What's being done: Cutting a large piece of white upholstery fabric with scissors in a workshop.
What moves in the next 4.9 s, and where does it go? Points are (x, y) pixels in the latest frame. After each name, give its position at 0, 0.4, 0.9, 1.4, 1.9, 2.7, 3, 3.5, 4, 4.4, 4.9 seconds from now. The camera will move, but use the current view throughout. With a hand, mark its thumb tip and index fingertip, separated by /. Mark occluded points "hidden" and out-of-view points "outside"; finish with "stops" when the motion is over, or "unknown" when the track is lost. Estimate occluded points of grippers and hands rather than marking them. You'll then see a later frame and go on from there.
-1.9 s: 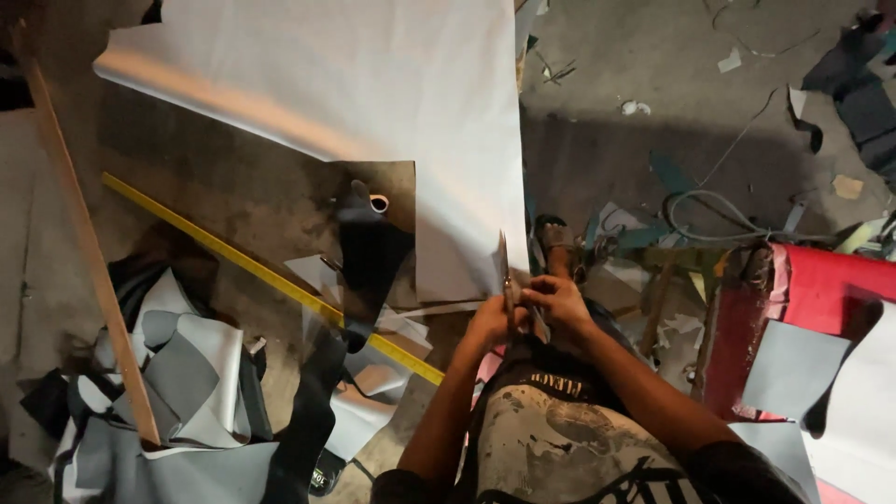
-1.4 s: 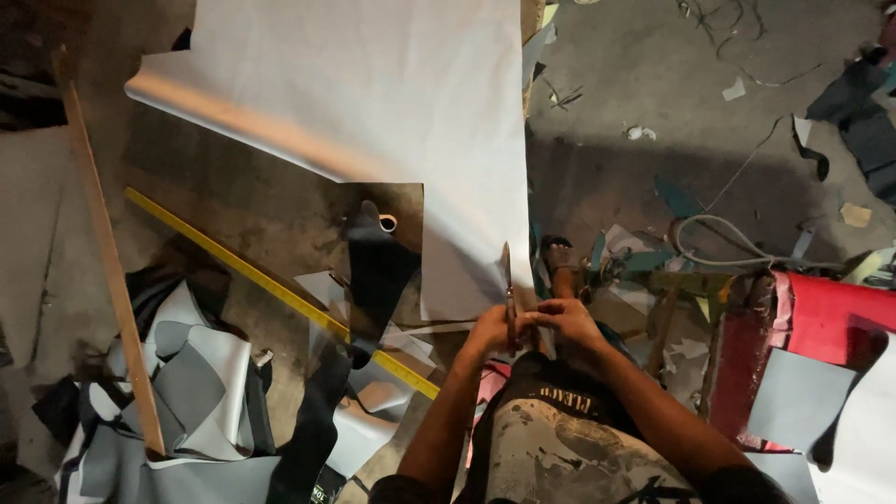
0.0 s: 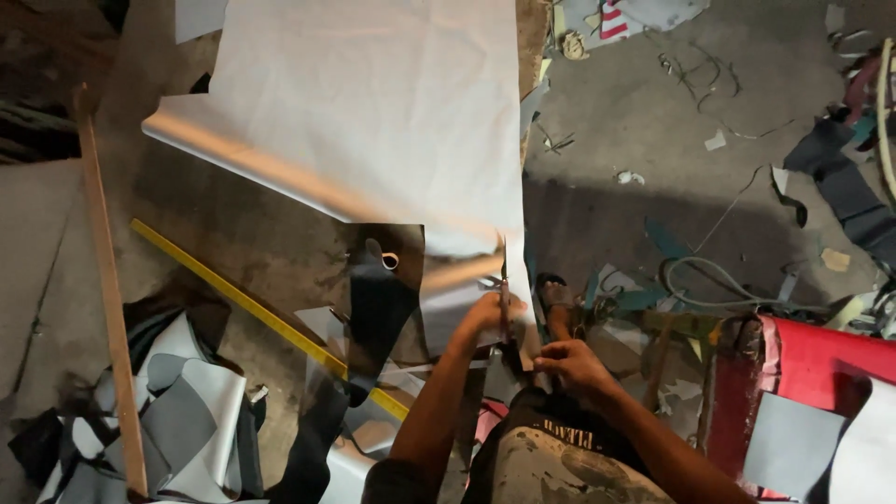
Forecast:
metal scissors: (504, 291) (501, 273) (503, 268) (503, 272) (504, 261) (507, 227) (506, 219) (505, 205) (502, 180) (504, 171) (503, 160)
large white upholstery fabric: (371, 109) (368, 104) (375, 102) (382, 107) (385, 97) (372, 89) (375, 83) (373, 63) (366, 51) (368, 47) (368, 41)
left hand: (531, 313)/(525, 311) (525, 290)/(511, 297) (531, 294)/(523, 301) (535, 288)/(526, 301) (529, 278)/(518, 281) (537, 251)/(524, 259) (534, 236)/(521, 253) (533, 220)/(521, 237) (531, 196)/(516, 216) (521, 186)/(519, 197) (518, 179)/(513, 184)
right hand: (529, 369)/(535, 365) (537, 365)/(536, 371) (532, 296)/(545, 278) (511, 247)/(516, 250) (517, 245)/(522, 248) (519, 248)/(525, 251) (525, 247)/(530, 251) (529, 243)/(537, 251) (529, 247)/(535, 253) (539, 246)/(537, 257) (540, 253)/(538, 260)

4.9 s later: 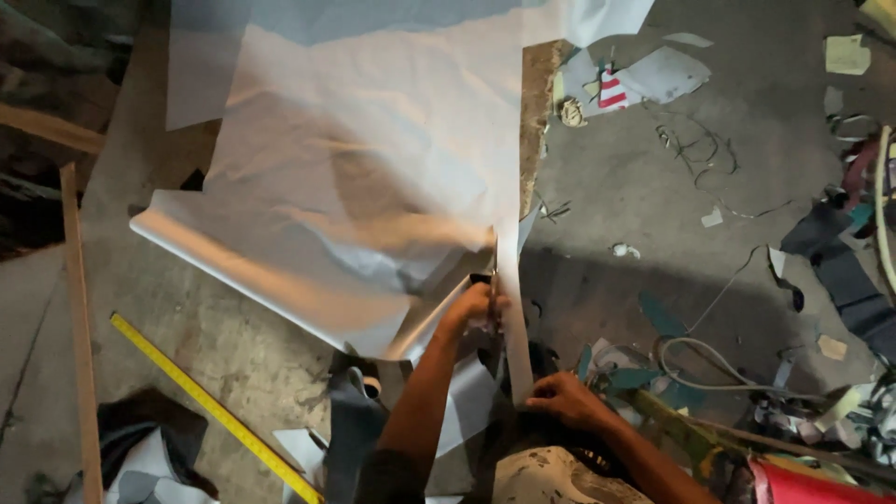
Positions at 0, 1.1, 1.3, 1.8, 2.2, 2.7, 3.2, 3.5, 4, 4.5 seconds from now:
metal scissors: (494, 286) (495, 285) (496, 278) (498, 266) (498, 243) (502, 226) (506, 209) (509, 197) (507, 171) (512, 150)
large white upholstery fabric: (357, 175) (360, 161) (359, 156) (362, 151) (361, 140) (365, 140) (364, 145) (368, 144) stops
left hand: (510, 306)/(504, 312) (515, 305)/(507, 315) (521, 296)/(508, 306) (522, 281)/(510, 295) (524, 258)/(512, 277) (525, 243)/(515, 256) (522, 222)/(519, 229) (523, 218)/(518, 227) (521, 183)/(520, 188) (521, 168)/(518, 179)
right hand: (529, 404)/(527, 406) (516, 301)/(518, 289) (513, 298)/(519, 294) (511, 303)/(521, 300) (511, 300)/(522, 298) (518, 302)/(528, 299) (528, 306)/(530, 309) (533, 311)/(537, 314) (536, 310)/(539, 313) (537, 319)/(544, 319)

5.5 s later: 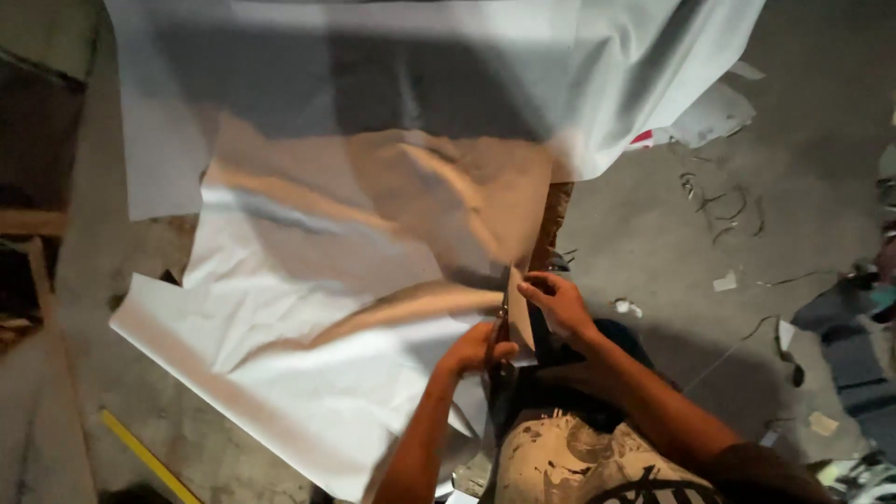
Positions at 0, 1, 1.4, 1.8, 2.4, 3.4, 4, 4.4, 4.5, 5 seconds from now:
metal scissors: (501, 322) (506, 299) (513, 286) (521, 267) (530, 242) (554, 176) (568, 157) (575, 136) (574, 133) (591, 105)
large white upholstery fabric: (357, 245) (367, 221) (367, 215) (371, 210) (376, 202) (388, 170) (404, 164) (406, 160) (401, 163) (399, 156)
left hand: (522, 354)/(508, 357) (528, 329)/(517, 334) (542, 316)/(523, 323) (547, 294)/(524, 314) (553, 270)/(531, 286) (565, 215)/(552, 193) (576, 185)/(564, 188) (582, 167)/(564, 172) (582, 163)/(566, 164) (594, 141)/(576, 134)
right hand: (518, 285)/(526, 276) (522, 308)/(529, 302) (518, 313)/(527, 306) (528, 318)/(535, 312) (532, 318)/(542, 317) (547, 314)/(544, 311) (555, 322)/(555, 320) (557, 315)/(552, 312) (558, 315)/(553, 313) (560, 320)/(556, 320)

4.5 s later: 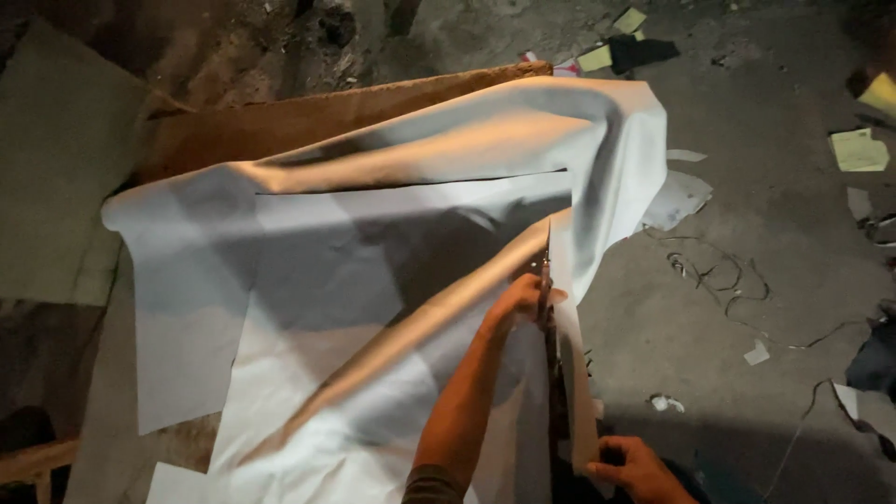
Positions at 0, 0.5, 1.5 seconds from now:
metal scissors: (545, 273) (551, 250) (554, 224)
large white upholstery fabric: (392, 329) (389, 323) (377, 309)
left hand: (561, 298)/(545, 303) (564, 279)/(545, 278) (570, 247)/(561, 250)
right hand: (582, 462)/(579, 456) (587, 467)/(584, 465) (595, 472)/(600, 471)

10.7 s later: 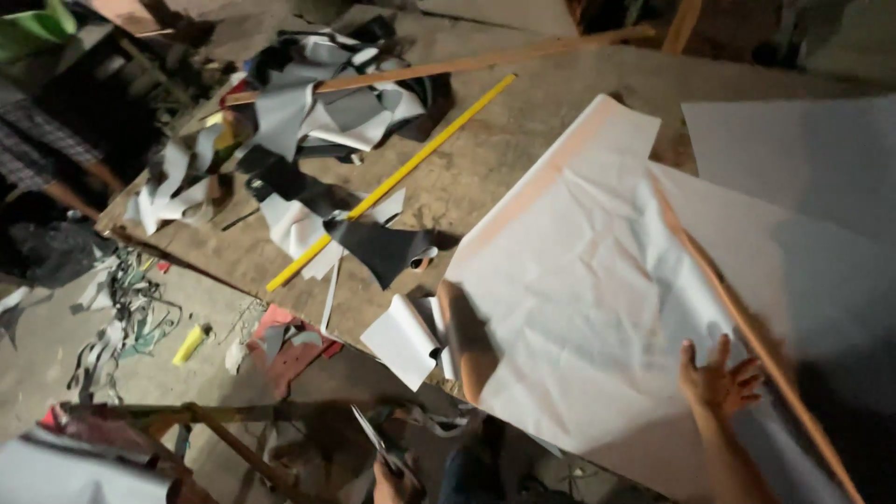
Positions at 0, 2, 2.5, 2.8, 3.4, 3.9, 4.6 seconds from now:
metal scissors: (381, 448) (465, 359) (472, 338) (406, 346) (353, 367) (364, 378) (369, 377)
large white upholstery fabric: (658, 294) (629, 232) (655, 325) (612, 282) (552, 317) (541, 321) (541, 317)
left hand: (411, 455)/(383, 449) (466, 378)/(454, 366) (445, 355)/(441, 350) (387, 365)/(392, 355) (321, 376)/(332, 367) (337, 389)/(340, 378) (340, 385)/(341, 376)
right hand: (689, 343)/(730, 336) (612, 333)/(650, 318) (604, 359)/(644, 359) (462, 402)/(488, 447) (405, 388)/(440, 395) (399, 385)/(438, 394) (393, 382)/(434, 392)

